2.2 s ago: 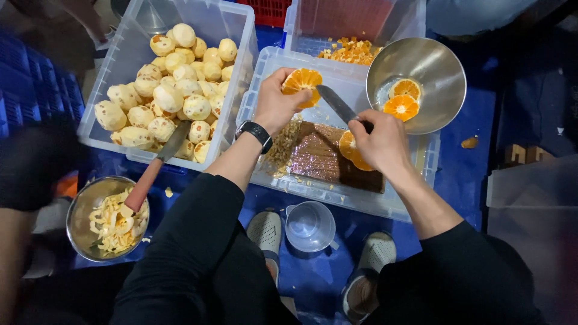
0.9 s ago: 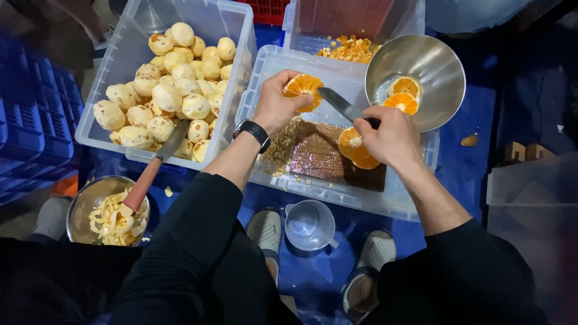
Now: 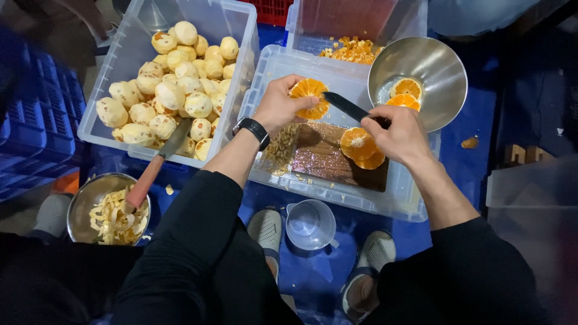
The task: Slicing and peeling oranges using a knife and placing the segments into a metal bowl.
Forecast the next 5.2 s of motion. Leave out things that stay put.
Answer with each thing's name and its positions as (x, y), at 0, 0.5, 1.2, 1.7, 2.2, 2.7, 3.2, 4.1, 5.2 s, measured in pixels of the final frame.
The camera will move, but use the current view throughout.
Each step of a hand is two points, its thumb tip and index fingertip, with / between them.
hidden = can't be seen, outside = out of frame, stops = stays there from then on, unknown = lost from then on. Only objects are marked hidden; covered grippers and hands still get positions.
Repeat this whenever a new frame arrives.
black-handled knife: (357, 112) (357, 108) (348, 125) (353, 118) (355, 126) (352, 116) (351, 116) (352, 120) (335, 131)
orange slice: (310, 97) (309, 95) (300, 87) (305, 87) (307, 90) (309, 94) (314, 94) (308, 91) (296, 89)
left hand: (322, 99)/(315, 86) (317, 94)/(310, 84) (308, 84)/(300, 76) (286, 62)/(299, 75) (314, 93)/(303, 78) (305, 82)/(304, 83) (311, 81)/(311, 81) (313, 89)/(301, 84) (300, 83)/(291, 82)
right hand: (366, 117)/(363, 120) (369, 113)/(366, 113) (357, 131)/(356, 128) (364, 127)/(364, 123) (362, 138)/(364, 134) (360, 127)/(363, 122) (360, 128)/(361, 126) (362, 130)/(362, 129) (341, 141)/(338, 136)

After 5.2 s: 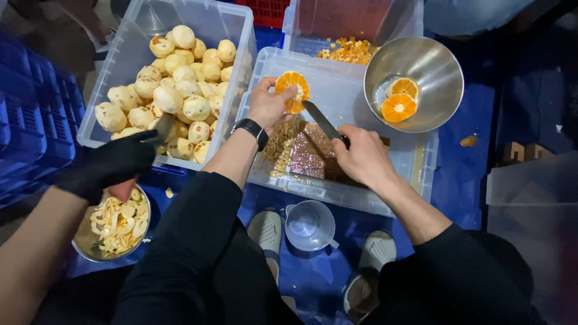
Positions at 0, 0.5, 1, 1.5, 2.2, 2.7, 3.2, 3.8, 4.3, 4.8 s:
black-handled knife: (331, 132) (335, 140) (329, 132) (334, 132) (339, 135) (341, 141) (335, 132) (340, 142) (333, 132) (335, 133)
orange slice: (293, 91) (296, 91) (294, 84) (294, 80) (300, 88) (302, 88) (295, 83) (292, 85) (297, 83) (298, 76)
left hand: (296, 85)/(287, 84) (305, 89)/(293, 84) (300, 82)/(290, 78) (297, 77)/(286, 76) (310, 93)/(296, 81) (311, 92)/(298, 82) (301, 81)/(290, 79) (296, 83)/(284, 82) (302, 82)/(286, 78) (302, 79)/(290, 74)
right hand: (336, 142)/(334, 137) (334, 139)/(328, 147) (331, 137)/(327, 146) (340, 144)/(336, 141) (344, 139)/(338, 149) (342, 137)/(335, 148) (335, 134)/(331, 140) (345, 154)/(341, 147) (347, 146)/(333, 146) (342, 138)/(327, 133)

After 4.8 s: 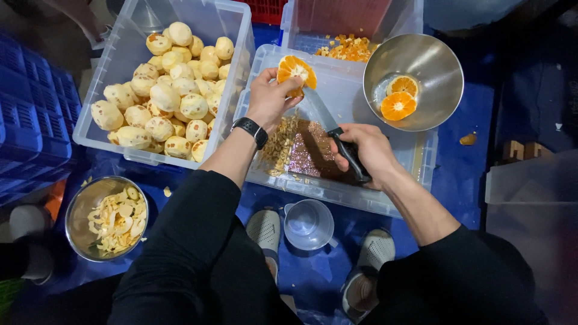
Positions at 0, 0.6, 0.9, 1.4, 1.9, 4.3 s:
black-handled knife: (333, 132) (331, 131) (341, 127) (333, 133) (338, 135) (376, 125)
orange slice: (296, 74) (298, 76) (297, 83) (293, 87) (292, 88) (328, 47)
left hand: (300, 77)/(288, 72) (301, 75)/(290, 72) (302, 83)/(290, 79) (296, 83)/(285, 81) (294, 86)/(285, 82) (320, 42)/(327, 34)
right hand: (340, 137)/(325, 132) (340, 138)/(325, 136) (347, 133)/(333, 128) (345, 150)/(334, 139) (348, 148)/(338, 142) (388, 141)/(379, 143)

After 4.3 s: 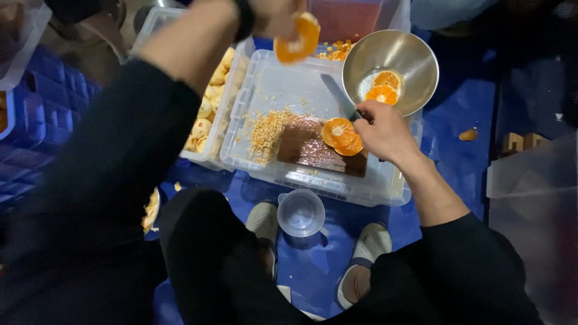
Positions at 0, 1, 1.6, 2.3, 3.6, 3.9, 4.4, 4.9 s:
black-handled knife: (350, 108) (325, 118) (327, 122) (324, 143) (388, 132) (380, 131) (349, 103) (320, 99)
orange slice: (297, 38) (284, 81) (286, 80) (279, 78) (370, 89) stops
orange slice: (338, 132) (338, 132) (338, 132) (338, 132) (342, 133) (334, 139) (298, 105) (281, 100)
left hand: (294, 36)/(301, 29) (288, 89)/(280, 73) (287, 90)/(281, 73) (280, 76)/(273, 75) (339, 150)/(341, 115) (331, 151)/(328, 129) (303, 110)/(300, 99) (287, 104)/(285, 93)
right hand: (362, 122)/(355, 125) (338, 129)/(331, 120) (336, 129)/(328, 134) (332, 151)/(331, 151) (396, 141)/(391, 134) (389, 137)/(386, 132) (359, 114)/(355, 108) (331, 103)/(326, 99)

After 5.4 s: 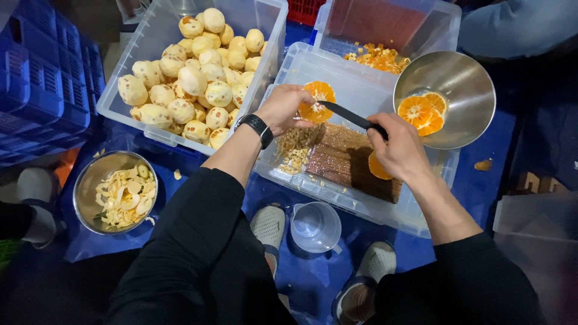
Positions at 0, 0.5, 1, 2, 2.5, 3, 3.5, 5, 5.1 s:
black-handled knife: (358, 120) (355, 132) (354, 137) (368, 122) (364, 125) (373, 119) (366, 123) (370, 121) (372, 120)
left hand: (312, 101)/(313, 92) (313, 94)/(311, 89) (313, 89)/(310, 84) (330, 99)/(323, 92) (326, 100)/(320, 91) (331, 99)/(324, 91) (331, 100)/(324, 92) (323, 102)/(325, 93) (324, 104)/(325, 95)
right hand: (372, 128)/(366, 122) (362, 142)/(357, 131) (364, 148)/(359, 139) (380, 133)/(375, 125) (377, 136)/(369, 131) (388, 135)/(379, 128) (382, 138)/(373, 131) (385, 137)/(379, 128) (387, 134)/(382, 126)

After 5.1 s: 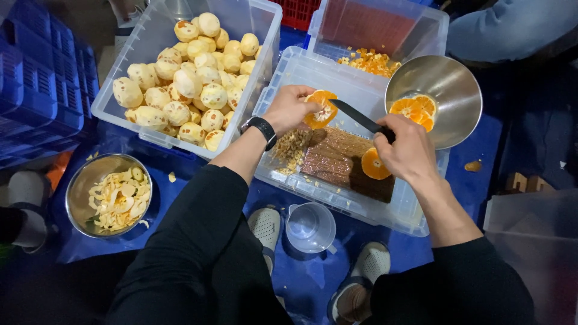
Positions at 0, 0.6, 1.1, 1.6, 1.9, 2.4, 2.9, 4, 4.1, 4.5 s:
black-handled knife: (365, 121) (366, 125) (365, 128) (362, 130) (358, 136) (356, 133) (352, 139) (364, 133) (367, 133) (368, 122)
left hand: (318, 105)/(319, 96) (325, 112)/(324, 103) (325, 112)/(325, 106) (317, 104)/(319, 99) (317, 104)/(321, 100) (318, 101)/(321, 95) (315, 97)/(318, 92) (306, 68)/(314, 89) (316, 81)/(314, 87) (315, 119)/(319, 102)
right hand: (379, 134)/(374, 126) (382, 136)/(376, 127) (381, 134)/(374, 129) (376, 139)/(369, 133) (371, 144)/(365, 136) (369, 140)/(363, 132) (367, 147)/(359, 139) (378, 145)/(375, 135) (379, 143)/(377, 134) (377, 134)/(377, 123)

